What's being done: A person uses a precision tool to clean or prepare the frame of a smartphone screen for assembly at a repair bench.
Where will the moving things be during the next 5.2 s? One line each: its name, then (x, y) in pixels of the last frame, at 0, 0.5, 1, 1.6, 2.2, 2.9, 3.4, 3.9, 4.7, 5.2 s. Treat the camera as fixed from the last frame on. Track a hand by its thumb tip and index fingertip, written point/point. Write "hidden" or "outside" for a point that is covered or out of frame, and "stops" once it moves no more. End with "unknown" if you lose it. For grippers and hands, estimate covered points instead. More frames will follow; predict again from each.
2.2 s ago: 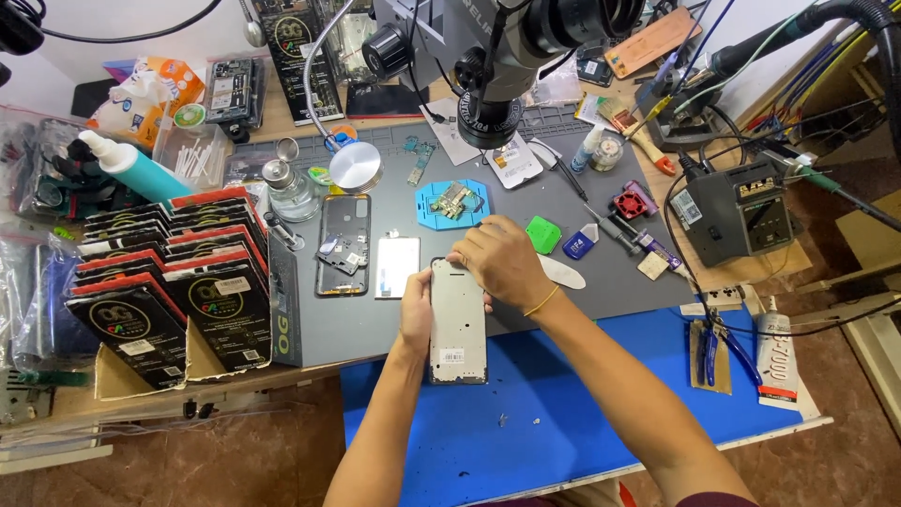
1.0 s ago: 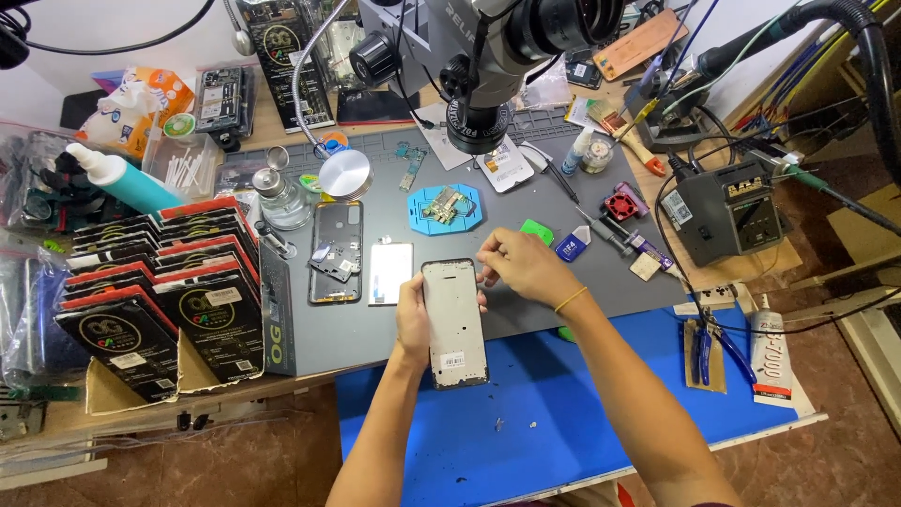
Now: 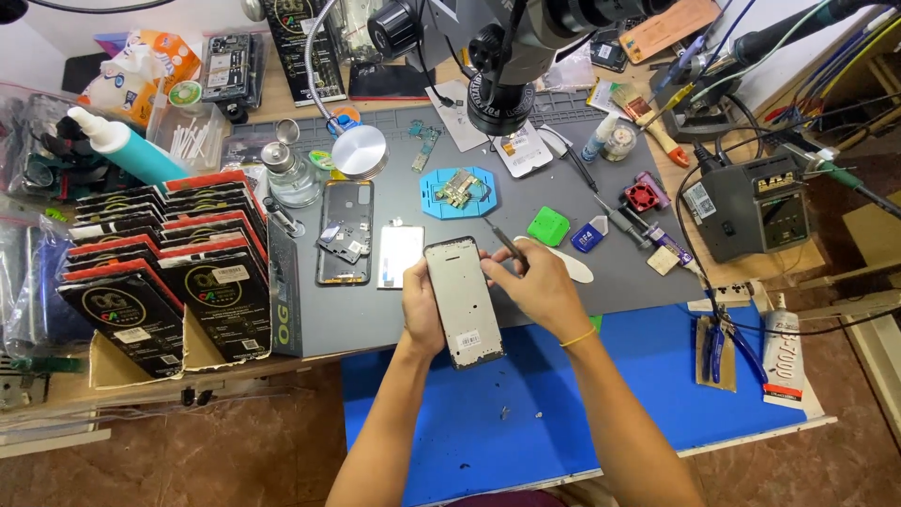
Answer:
slim metal precision knife: (507, 244) (478, 241) (508, 244) (536, 278) (525, 261) (520, 250) (519, 251) (532, 271) (526, 264) (539, 298)
left hand: (425, 257)/(474, 242) (440, 255)/(459, 247) (431, 254)/(455, 237) (423, 253)/(452, 234) (424, 248)/(450, 238) (424, 250)/(450, 238) (432, 249)/(451, 245) (432, 248)/(460, 245) (434, 251)/(458, 248) (430, 254)/(450, 245)
right hand: (486, 266)/(499, 267) (484, 255)/(498, 264) (505, 251)/(512, 263) (501, 266)/(503, 263) (475, 246)/(473, 239) (478, 243)/(471, 232) (476, 245)/(476, 239) (479, 259)/(485, 255) (480, 250)/(483, 249) (493, 282)/(497, 280)

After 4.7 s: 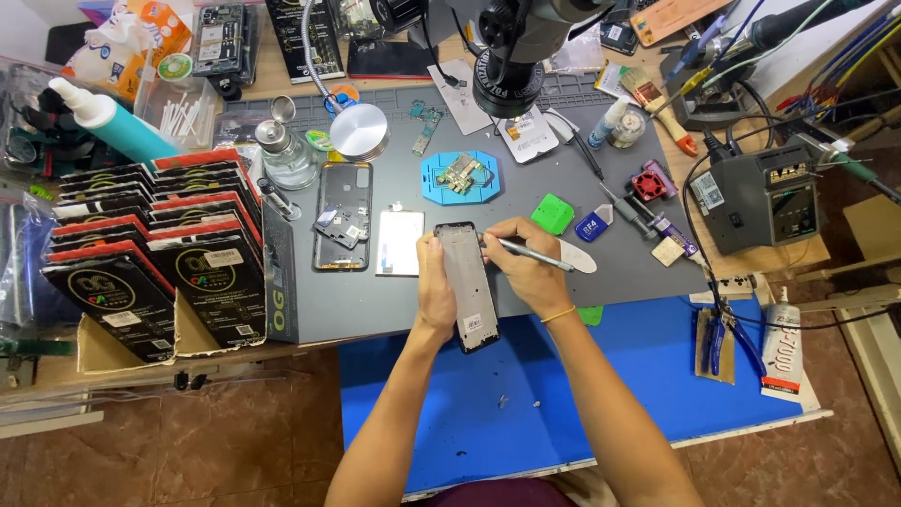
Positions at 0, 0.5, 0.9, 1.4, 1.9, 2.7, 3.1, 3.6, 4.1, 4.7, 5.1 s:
slim metal precision knife: (529, 253) (542, 289) (531, 277) (539, 250) (538, 273) (527, 332) (524, 330) (521, 333) (512, 323) (537, 293) (537, 237)
right hand: (482, 239)/(485, 237) (494, 271)/(498, 270) (487, 254)/(491, 255) (493, 231)/(491, 222) (487, 241)/(484, 235) (509, 315)/(504, 294) (508, 312)/(500, 294) (501, 311)/(493, 293) (491, 288)/(481, 270) (512, 265)/(503, 247) (491, 227)/(486, 221)

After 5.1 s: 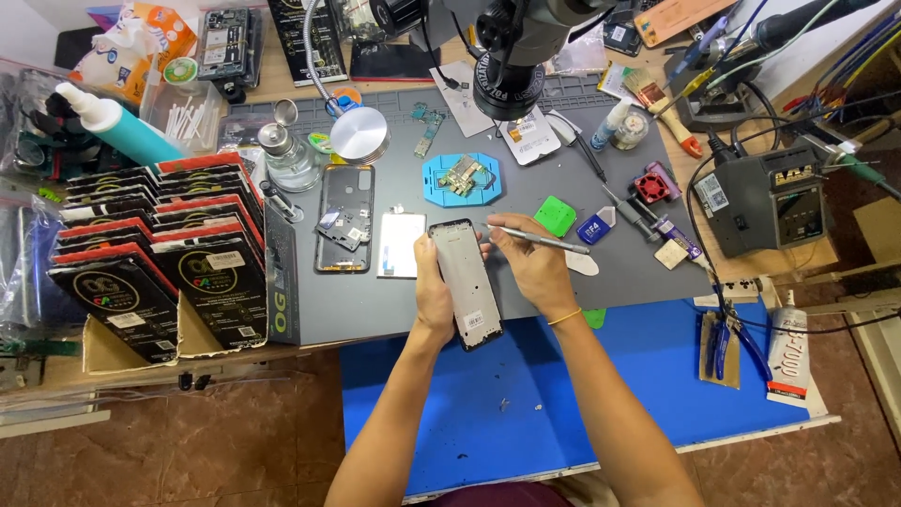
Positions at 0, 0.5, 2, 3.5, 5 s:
slim metal precision knife: (538, 239) (525, 235) (536, 237) (548, 278) (528, 366)
right hand: (491, 229)/(487, 224) (482, 229)/(478, 225) (491, 235)/(485, 233) (501, 269)/(497, 267) (503, 326)/(498, 312)

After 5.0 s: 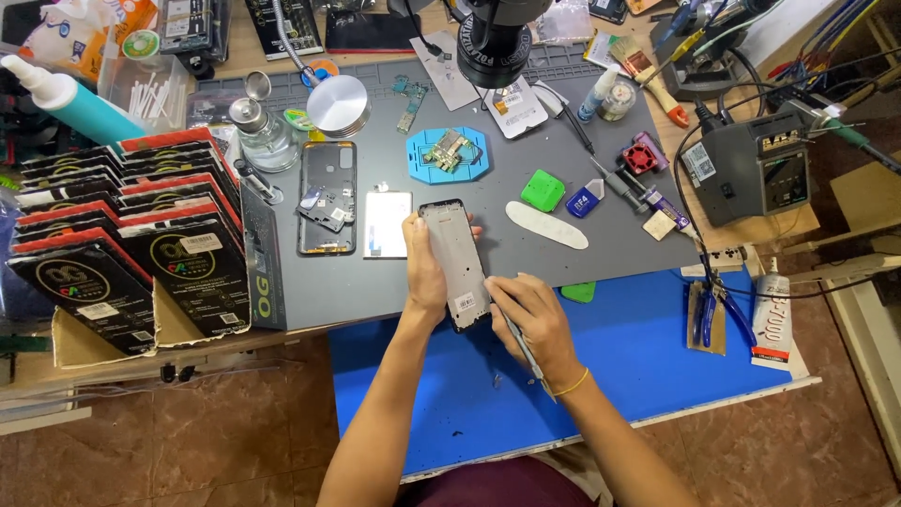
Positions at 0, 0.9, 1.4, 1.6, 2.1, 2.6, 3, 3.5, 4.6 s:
slim metal precision knife: (520, 341) (508, 298) (514, 308) (508, 280) (520, 335) (516, 305) (534, 351) (536, 357) (535, 360)
right hand: (494, 302)/(487, 288) (484, 267)/(475, 253) (488, 278)/(479, 264) (485, 251)/(476, 236) (495, 301)/(490, 285) (488, 276)/(483, 258) (507, 321)/(500, 300) (507, 328)/(500, 308) (508, 327)/(498, 308)

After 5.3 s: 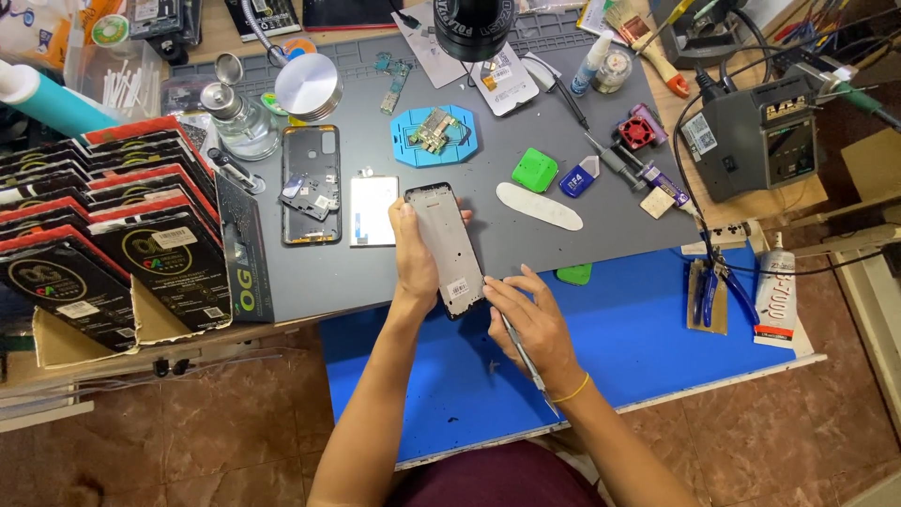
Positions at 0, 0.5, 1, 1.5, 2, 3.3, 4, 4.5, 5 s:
slim metal precision knife: (520, 346) (513, 334) (514, 322) (521, 331) (521, 337) (518, 329) (509, 316) (494, 298) (490, 290)
right hand: (492, 308)/(482, 288) (488, 292)/(478, 274) (485, 283)/(474, 266) (490, 301)/(479, 281) (491, 305)/(481, 285) (488, 296)/(475, 276) (478, 277)/(469, 258) (471, 260)/(461, 240) (466, 253)/(459, 234)

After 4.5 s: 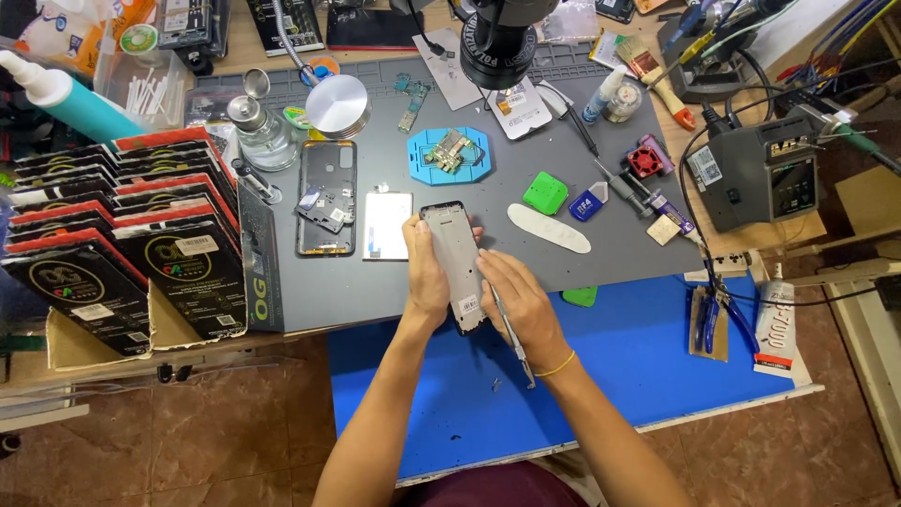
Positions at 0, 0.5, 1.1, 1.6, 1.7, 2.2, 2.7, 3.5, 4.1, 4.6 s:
silver smartphone frame with black rim: (456, 266) (454, 267) (452, 265) (451, 267) (452, 270) (454, 272) (453, 269) (436, 261) (441, 254) (444, 256)
slim metal precision knife: (505, 318) (502, 310) (502, 300) (550, 255) (531, 239) (505, 210) (498, 208) (516, 272) (516, 275) (489, 291)
left hand: (420, 225)/(441, 213) (417, 224)/(439, 212) (416, 223)/(443, 210) (407, 227)/(442, 208) (408, 227)/(444, 207) (410, 229)/(438, 212) (409, 228)/(433, 207) (390, 226)/(422, 198) (384, 226)/(415, 192) (395, 237)/(409, 208)
right hand: (484, 280)/(475, 260) (479, 273)/(473, 253) (476, 262)/(467, 242) (534, 227)/(497, 196) (516, 199)/(496, 189) (466, 215)/(475, 210) (464, 217)/(478, 210) (503, 274)/(505, 292) (497, 292)/(499, 289) (487, 285)/(503, 288)

